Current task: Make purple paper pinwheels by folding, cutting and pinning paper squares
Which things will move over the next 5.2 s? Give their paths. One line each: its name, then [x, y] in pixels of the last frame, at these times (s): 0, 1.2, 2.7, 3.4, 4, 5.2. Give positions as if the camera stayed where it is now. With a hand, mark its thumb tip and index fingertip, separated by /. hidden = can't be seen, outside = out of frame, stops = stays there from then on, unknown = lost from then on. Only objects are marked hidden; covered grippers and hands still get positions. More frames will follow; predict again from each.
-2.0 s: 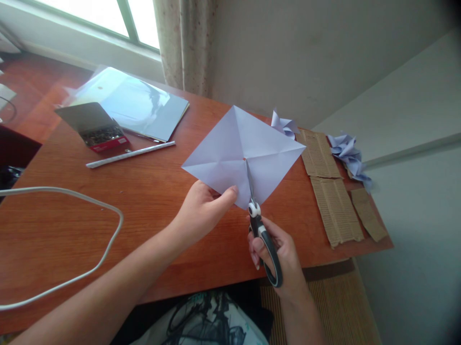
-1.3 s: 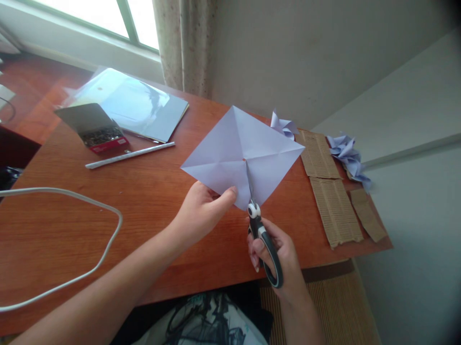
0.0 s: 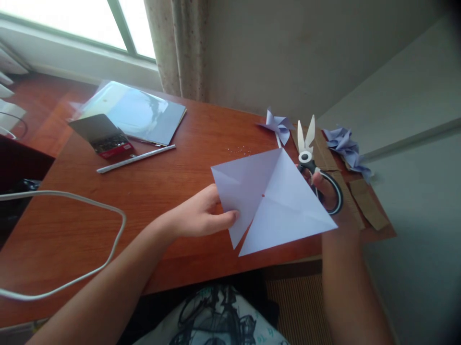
creased purple paper square: [264, 196] [246, 164] [221, 145] [228, 147] stops
black and white scissors: hidden [298, 171] [275, 227] [258, 225] stops
left hand: [240, 216]/[250, 210] [250, 189]/[241, 198] [227, 175]/[226, 190] [234, 178]/[231, 192] [234, 180]/[231, 191] [233, 180]/[231, 187]

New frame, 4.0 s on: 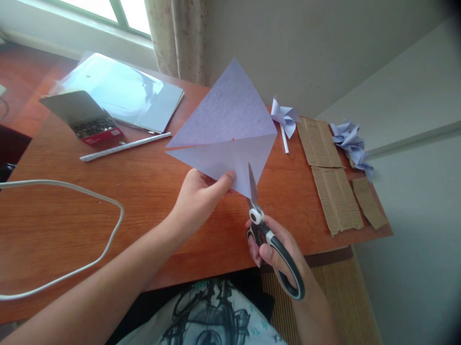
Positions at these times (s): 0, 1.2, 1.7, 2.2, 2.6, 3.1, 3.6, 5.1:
creased purple paper square: [232, 138] [231, 137] [232, 137] [232, 137] [232, 137] [233, 137] [233, 136] [240, 151]
left hand: [236, 174]/[232, 187] [235, 174]/[232, 183] [236, 174]/[232, 182] [236, 174]/[232, 182] [236, 175]/[233, 181] [237, 175]/[232, 182] [236, 174]/[231, 181] [244, 185]/[238, 191]
right hand: [260, 250]/[247, 228] [257, 246]/[248, 227] [253, 245]/[246, 228] [252, 244]/[247, 228] [250, 243]/[246, 229] [249, 241]/[246, 231] [249, 239]/[246, 232] [251, 232]/[248, 223]

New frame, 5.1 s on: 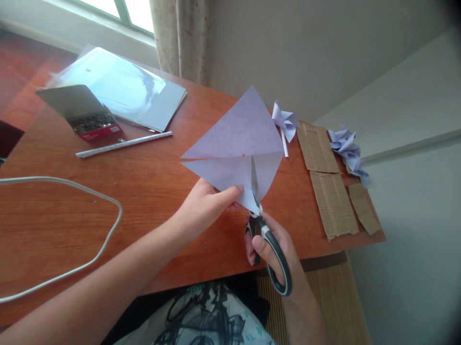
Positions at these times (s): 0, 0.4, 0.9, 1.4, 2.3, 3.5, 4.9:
creased purple paper square: [243, 153] [243, 154] [243, 153] [243, 154] [243, 153] [260, 192] [228, 135]
black and white scissors: [259, 218] [259, 218] [257, 217] [256, 216] [256, 217] [310, 178] [270, 221]
left hand: [246, 188]/[240, 194] [245, 188]/[239, 193] [244, 188]/[240, 192] [245, 188]/[240, 192] [245, 187]/[240, 192] [251, 218]/[252, 215] [234, 174]/[231, 191]
right hand: [251, 236]/[247, 226] [249, 234]/[248, 227] [248, 233]/[246, 227] [247, 234]/[247, 229] [244, 234]/[247, 232] [290, 193]/[297, 182] [262, 240]/[260, 219]

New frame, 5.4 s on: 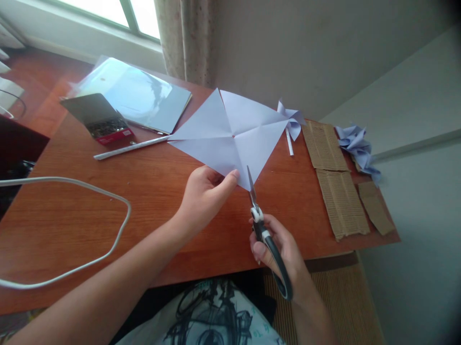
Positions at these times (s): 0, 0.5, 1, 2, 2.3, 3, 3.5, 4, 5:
creased purple paper square: [233, 136] [237, 140] [237, 140] [236, 140] [237, 139] [237, 139] [235, 141] [236, 141] [240, 148]
left hand: [241, 173]/[238, 188] [242, 178]/[239, 192] [242, 178]/[240, 193] [242, 178]/[237, 194] [242, 178]/[238, 192] [242, 178]/[238, 192] [242, 178]/[239, 192] [242, 178]/[238, 193] [248, 183]/[242, 198]

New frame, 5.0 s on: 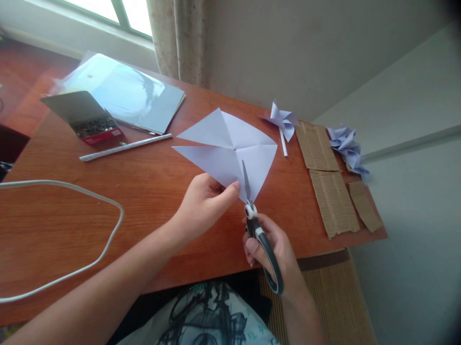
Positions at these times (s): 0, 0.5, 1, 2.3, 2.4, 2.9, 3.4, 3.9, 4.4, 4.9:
creased purple paper square: [235, 149] [237, 149] [243, 149] [239, 155] [240, 153] [227, 138] [221, 135] [247, 143] [245, 156] [242, 155]
black and white scissors: [253, 218] [252, 219] [253, 215] [256, 215] [255, 214] [257, 228] [275, 239] [269, 233] [261, 217] [258, 215]
left hand: [243, 184]/[237, 199] [241, 187]/[240, 189] [244, 190]/[242, 193] [244, 193]/[242, 199] [243, 193]/[241, 199] [232, 179]/[229, 189] [229, 178]/[226, 189] [236, 186]/[233, 196] [248, 192]/[246, 198] [248, 194]/[247, 197]
right hand: [245, 238]/[244, 223] [244, 238]/[244, 219] [247, 233]/[243, 219] [254, 233]/[246, 221] [254, 233]/[246, 221] [261, 253]/[247, 234] [284, 268]/[265, 246] [276, 255]/[265, 241] [262, 238]/[252, 225] [253, 236]/[248, 221]

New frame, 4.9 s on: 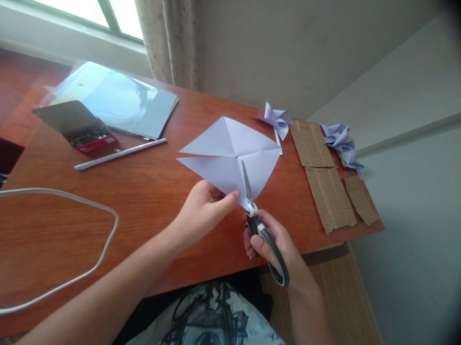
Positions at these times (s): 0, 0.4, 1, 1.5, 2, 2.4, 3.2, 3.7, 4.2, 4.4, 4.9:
left hand: [243, 195]/[243, 198] [244, 198]/[245, 201] [246, 197]/[245, 198] [244, 197]/[245, 199] [245, 197]/[243, 201] [244, 199]/[241, 203] [236, 181]/[234, 175] [235, 182]/[234, 178] stops

